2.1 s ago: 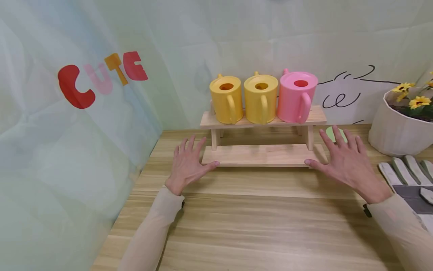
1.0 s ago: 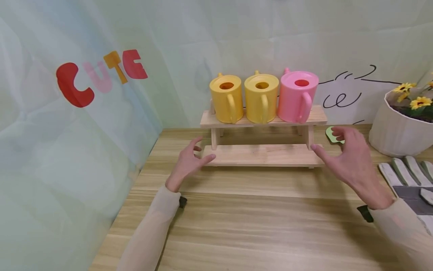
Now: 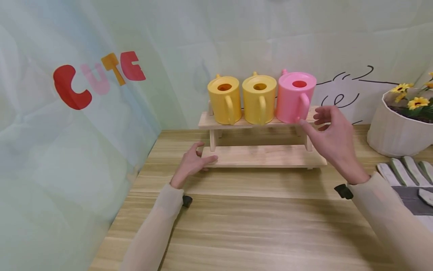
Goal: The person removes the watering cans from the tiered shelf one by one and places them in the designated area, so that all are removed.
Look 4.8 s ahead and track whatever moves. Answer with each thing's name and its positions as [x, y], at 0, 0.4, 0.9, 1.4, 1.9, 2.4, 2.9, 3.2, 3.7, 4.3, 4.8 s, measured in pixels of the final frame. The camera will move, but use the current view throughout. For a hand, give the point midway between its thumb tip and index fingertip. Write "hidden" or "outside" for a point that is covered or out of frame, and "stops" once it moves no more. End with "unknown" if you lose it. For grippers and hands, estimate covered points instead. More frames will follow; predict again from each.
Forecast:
pink watering can: [295, 98] [295, 98] [295, 98] [295, 98] [295, 97] [295, 97] [295, 97] [296, 98] [297, 99] [301, 102] [305, 110]
right hand: [299, 115] [296, 108] [293, 102] [290, 103] [286, 100] [285, 101] [290, 106] [294, 106] [295, 107] [301, 113] [308, 125]

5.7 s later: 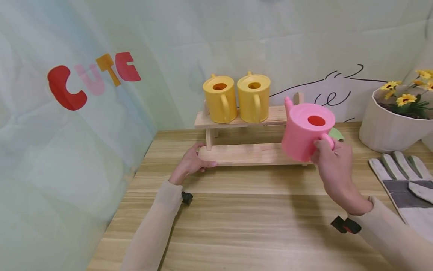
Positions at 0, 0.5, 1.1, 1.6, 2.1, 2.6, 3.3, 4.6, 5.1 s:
pink watering can: [306, 132] [308, 149] [308, 164] [307, 172] [308, 175] [307, 177] [308, 180] stops
right hand: [307, 146] [310, 164] [310, 179] [309, 187] [309, 189] [309, 191] [308, 196] [309, 192] [315, 184]

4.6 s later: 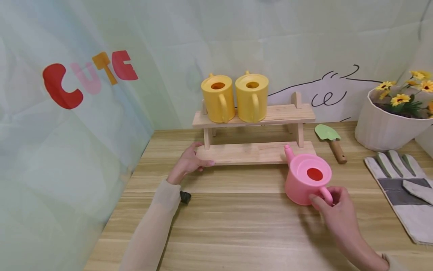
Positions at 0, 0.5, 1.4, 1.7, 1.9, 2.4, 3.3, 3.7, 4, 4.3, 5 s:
right hand: [306, 191] [313, 183] [304, 143] [291, 132] [283, 126] [265, 112] [246, 107] [242, 108] [240, 109] [242, 108] [241, 105]

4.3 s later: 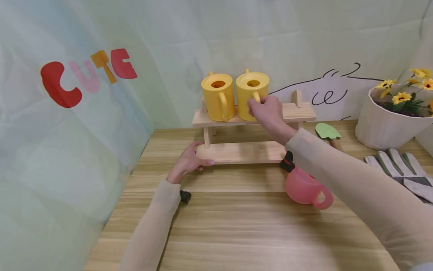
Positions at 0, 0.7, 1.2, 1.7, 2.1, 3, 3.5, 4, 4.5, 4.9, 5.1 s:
light yellow watering can: [252, 96] [252, 96] [254, 97] [255, 97] [257, 97] [259, 103] [261, 109] [262, 116] [262, 126] [265, 132] [267, 139]
right hand: [242, 107] [241, 103] [245, 103] [249, 102] [251, 103] [254, 112] [256, 120] [258, 129] [260, 141] [263, 150] [264, 154]

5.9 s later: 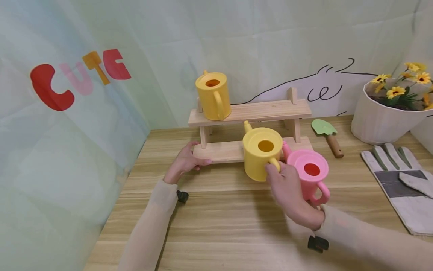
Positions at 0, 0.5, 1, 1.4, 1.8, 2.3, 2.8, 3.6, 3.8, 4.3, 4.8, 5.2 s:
light yellow watering can: [262, 154] [263, 161] [265, 168] [265, 170] [264, 172] [263, 174] stops
right hand: [260, 171] [260, 179] [261, 185] [262, 187] [261, 189] [261, 190] [260, 193] [260, 194] [259, 193] [260, 192] [263, 192] [269, 194]

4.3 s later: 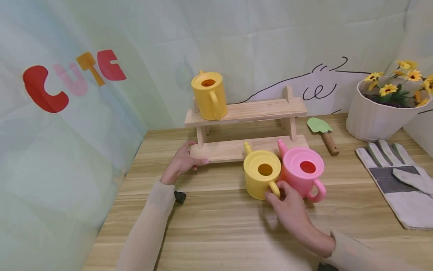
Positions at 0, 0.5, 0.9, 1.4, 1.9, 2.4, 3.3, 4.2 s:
right hand: [257, 191] [261, 190] [266, 193] [269, 193] [270, 172] [260, 145] [223, 111] [205, 102]

